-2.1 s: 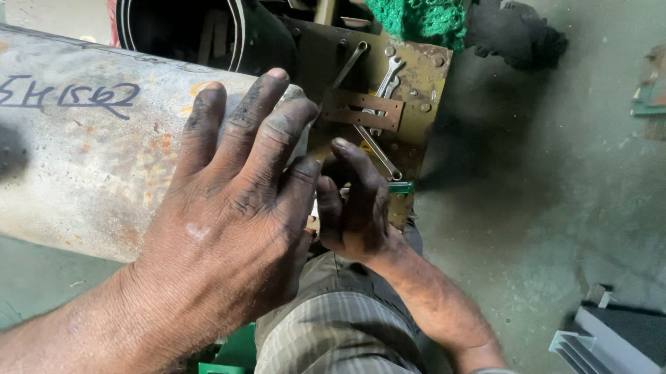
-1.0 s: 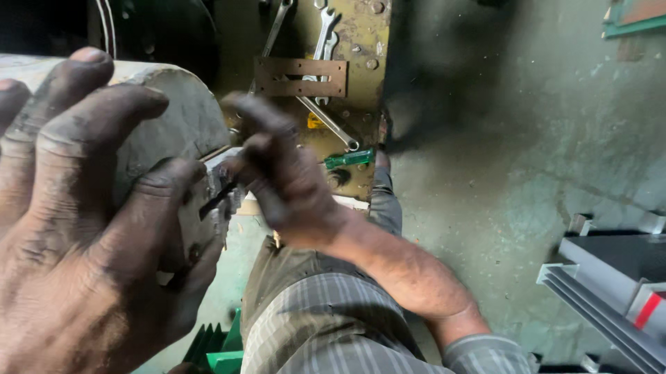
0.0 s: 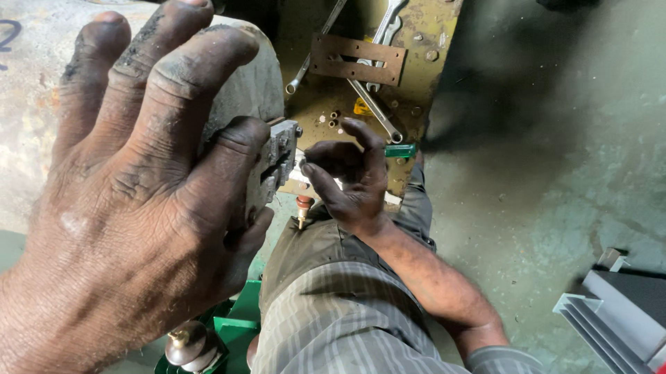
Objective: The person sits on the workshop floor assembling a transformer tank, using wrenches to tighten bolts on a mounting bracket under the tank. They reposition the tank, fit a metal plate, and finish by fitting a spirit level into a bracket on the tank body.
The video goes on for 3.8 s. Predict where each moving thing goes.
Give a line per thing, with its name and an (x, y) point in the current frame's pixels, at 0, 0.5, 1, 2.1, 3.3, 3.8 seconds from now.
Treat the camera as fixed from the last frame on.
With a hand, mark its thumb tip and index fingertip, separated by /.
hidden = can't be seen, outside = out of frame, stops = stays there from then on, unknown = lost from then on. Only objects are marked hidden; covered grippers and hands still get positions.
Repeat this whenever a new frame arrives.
small metal nut: (304, 164) (313, 165) (321, 160) hidden (316, 121) (298, 109)
left hand: (257, 213)/(256, 130) (284, 178)/(286, 122) (298, 170)/(298, 130) (273, 187)/(279, 123) (287, 188)/(277, 75) (265, 191)/(268, 87)
right hand: (311, 173)/(348, 125) (322, 173)/(357, 141) (324, 171)/(357, 138) (312, 151)/(314, 124) (339, 144)/(399, 74) (309, 145)/(395, 57)

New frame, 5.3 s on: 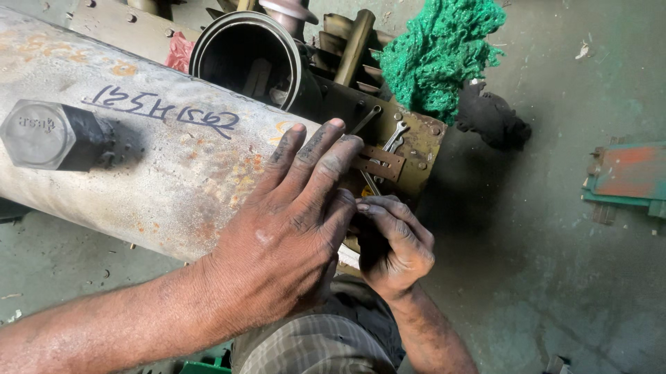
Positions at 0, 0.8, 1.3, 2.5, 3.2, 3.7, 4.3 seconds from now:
small metal nut: hidden hidden hidden hidden (350, 253) (338, 242) hidden
left hand: (332, 249)/(340, 196) (326, 255)/(340, 196) (325, 252)/(336, 200) (318, 256)/(335, 206) (313, 241)/(331, 196) (321, 242)/(335, 189) (324, 248)/(335, 196)
right hand: (357, 213)/(363, 205) (359, 209)/(357, 206) (345, 235)/(363, 207) (364, 197)/(362, 187) (360, 244)/(364, 237) (344, 248)/(352, 240) (345, 254)/(353, 239)

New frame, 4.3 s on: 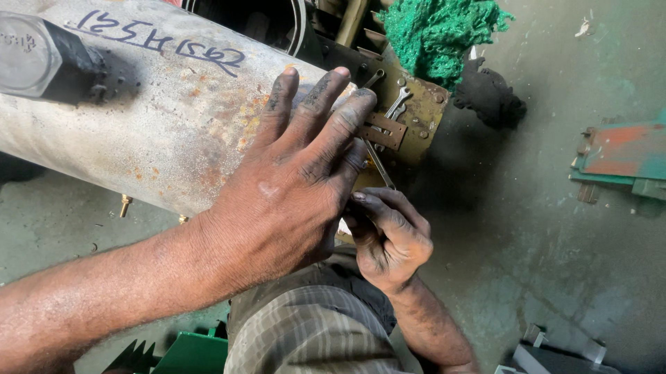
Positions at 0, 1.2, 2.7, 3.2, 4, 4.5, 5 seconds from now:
long steel ring spanner: (365, 87) (365, 87) (365, 87) (365, 87) (365, 87) (365, 87) (343, 102)
left hand: (336, 200)/(350, 144) (340, 203)/(355, 145) (328, 211)/(358, 146) (313, 220)/(343, 153) (301, 202)/(334, 140) (314, 192)/(350, 129) (322, 192)/(334, 136)
right hand: (354, 211)/(362, 196) (360, 204)/(364, 197) (345, 203)/(349, 201) (323, 199)/(325, 207) (315, 203)/(319, 194) (355, 191)/(344, 179) (382, 87)/(373, 74)

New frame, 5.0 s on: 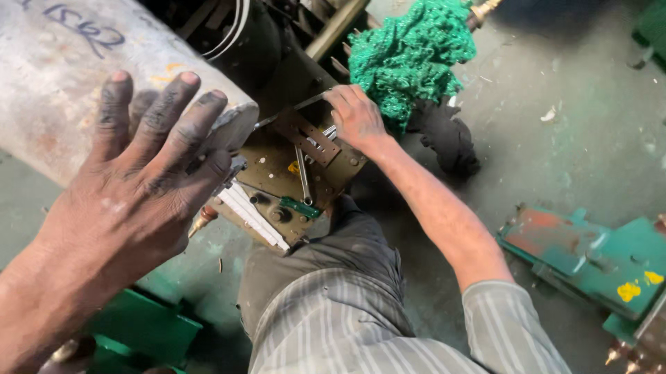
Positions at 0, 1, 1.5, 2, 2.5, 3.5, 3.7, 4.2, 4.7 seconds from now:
long steel ring spanner: (293, 108) (332, 173) (306, 128) (313, 129) (321, 129) (309, 124) (299, 141) (275, 179) (243, 210)
left hand: (200, 194)/(225, 147) (260, 202)/(269, 189) (260, 169)/(267, 153) (268, 171)/(276, 157) (289, 174)/(289, 159) (284, 178)/(282, 168) (271, 188)/(269, 185) (234, 186)/(242, 182) (251, 195)/(265, 176)
right hand: (331, 108)/(324, 93) (345, 178)/(339, 172) (327, 128)/(311, 118) (330, 125)/(307, 117) (329, 130)/(311, 119) (292, 124)/(284, 114) (271, 168)/(272, 141) (256, 194)/(247, 193) (220, 238)/(216, 221)

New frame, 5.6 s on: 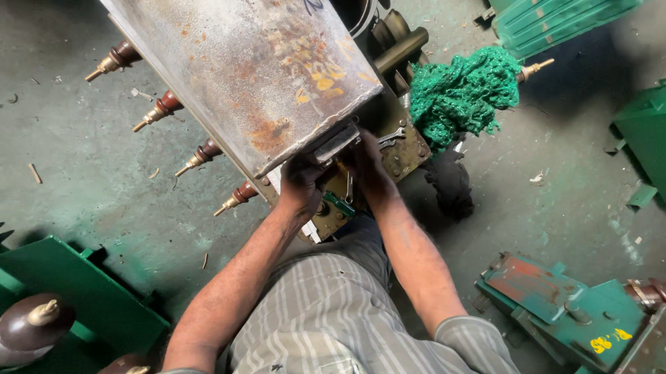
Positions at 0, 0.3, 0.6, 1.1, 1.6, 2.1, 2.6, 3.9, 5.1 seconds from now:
long steel ring spanner: hidden hidden hidden (393, 184) (370, 190) (404, 151) hidden (303, 211) hidden
left hand: (327, 157)/(326, 145) (342, 159)/(344, 152) (350, 155)/(355, 149) (326, 181)/(340, 178) (326, 165)/(337, 154) (331, 168)/(335, 156) (340, 169)/(339, 160) (333, 169)/(346, 161) (331, 169)/(323, 156)
right hand: (345, 113)/(333, 115) (342, 119)/(334, 130) (349, 117)/(338, 125) (421, 184)/(440, 158) (361, 214)/(373, 195) (413, 143)/(422, 124) (337, 150)/(334, 123) (292, 257)/(274, 247) (330, 101)/(331, 100)

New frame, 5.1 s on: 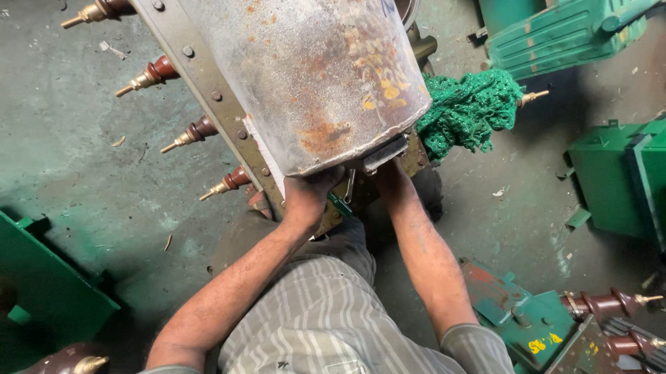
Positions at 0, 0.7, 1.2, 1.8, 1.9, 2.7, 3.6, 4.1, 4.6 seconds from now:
long steel ring spanner: hidden hidden hidden hidden hidden hidden (345, 137) (356, 143) (381, 174)
left hand: (340, 169)/(333, 154) (309, 181)/(273, 144) (304, 183)/(270, 139) (310, 188)/(275, 141) (309, 187)/(277, 141) (328, 187)/(323, 167) unknown
right hand: (347, 99)/(345, 96) (306, 154)/(314, 143) (295, 155)/(302, 149) (295, 146)/(300, 156) (297, 146)/(304, 146) (312, 177)/(302, 160) (329, 179)/(323, 166) (367, 189)/(362, 173) (419, 188)/(409, 180)

